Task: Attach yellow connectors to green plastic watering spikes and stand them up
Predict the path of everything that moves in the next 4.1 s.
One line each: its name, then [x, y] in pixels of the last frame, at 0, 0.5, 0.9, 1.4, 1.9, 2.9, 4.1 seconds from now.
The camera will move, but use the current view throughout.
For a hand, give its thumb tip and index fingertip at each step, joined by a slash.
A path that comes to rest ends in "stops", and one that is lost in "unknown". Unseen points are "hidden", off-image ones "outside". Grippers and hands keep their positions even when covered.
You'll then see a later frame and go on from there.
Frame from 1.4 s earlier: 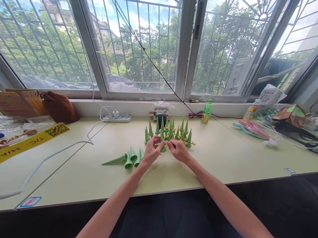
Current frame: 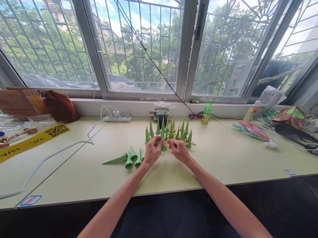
green plastic watering spike: [163, 140] [164, 142] [165, 145] [166, 148] [165, 145] [153, 140] [153, 140]
left hand: [165, 139]/[164, 140] [167, 140]/[166, 140] [170, 144]/[171, 144] [168, 145]/[171, 145] [169, 147]/[170, 146] [155, 140]/[155, 140] [154, 140]/[155, 138]
right hand: [168, 140]/[172, 150] [168, 142]/[170, 151] [170, 140]/[170, 143] [168, 142]/[168, 144] [170, 140]/[170, 143] [172, 138]/[170, 142] [170, 140]/[170, 146]

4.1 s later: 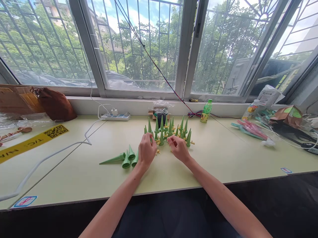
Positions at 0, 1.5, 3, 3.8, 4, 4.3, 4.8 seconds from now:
green plastic watering spike: hidden [143, 144] [167, 147] [165, 143] stops
left hand: [153, 139]/[154, 137] [144, 139]/[144, 136] [168, 141]/[167, 141] [168, 140]/[165, 141] [165, 137]/[162, 139] stops

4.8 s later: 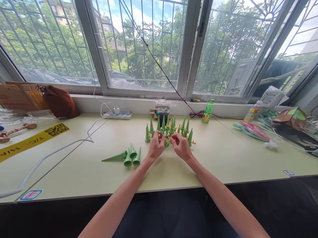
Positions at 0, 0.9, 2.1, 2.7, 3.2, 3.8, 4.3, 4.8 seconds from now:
right hand: [172, 138]/[172, 141] [171, 138]/[171, 140] [171, 138]/[171, 141] [169, 139]/[170, 141] [168, 140]/[169, 142] [168, 140]/[173, 148] [169, 139]/[171, 146] [170, 139]/[169, 143]

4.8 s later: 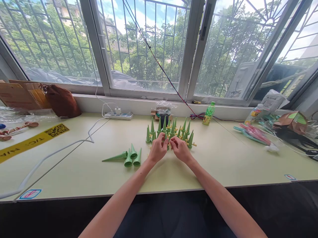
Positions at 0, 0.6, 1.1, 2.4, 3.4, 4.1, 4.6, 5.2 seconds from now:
left hand: [169, 139]/[167, 139] [171, 141]/[170, 139] [165, 134]/[167, 138] [173, 142]/[170, 139] [167, 134]/[166, 146] [169, 136]/[169, 141] [172, 138]/[170, 135] [174, 141]/[171, 135]
right hand: [170, 141]/[170, 144] [171, 140]/[173, 144] [175, 137]/[174, 142] stops

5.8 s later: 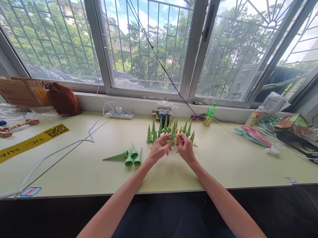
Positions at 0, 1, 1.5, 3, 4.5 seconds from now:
green plastic watering spike: [172, 138] [172, 140] [173, 145] [168, 141] [168, 142]
left hand: [175, 141]/[173, 136] [172, 137]/[171, 143] [174, 141]/[171, 140] [171, 140]/[169, 136] [168, 136]/[169, 142]

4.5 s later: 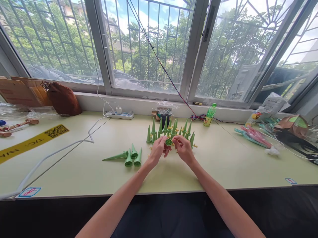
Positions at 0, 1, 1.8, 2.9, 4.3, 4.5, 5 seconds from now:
left hand: [168, 136]/[169, 142] [172, 143]/[171, 136] [167, 138]/[168, 137] [172, 140]/[169, 141] [166, 135]/[169, 151] [166, 135]/[172, 152] [171, 138]/[174, 145]

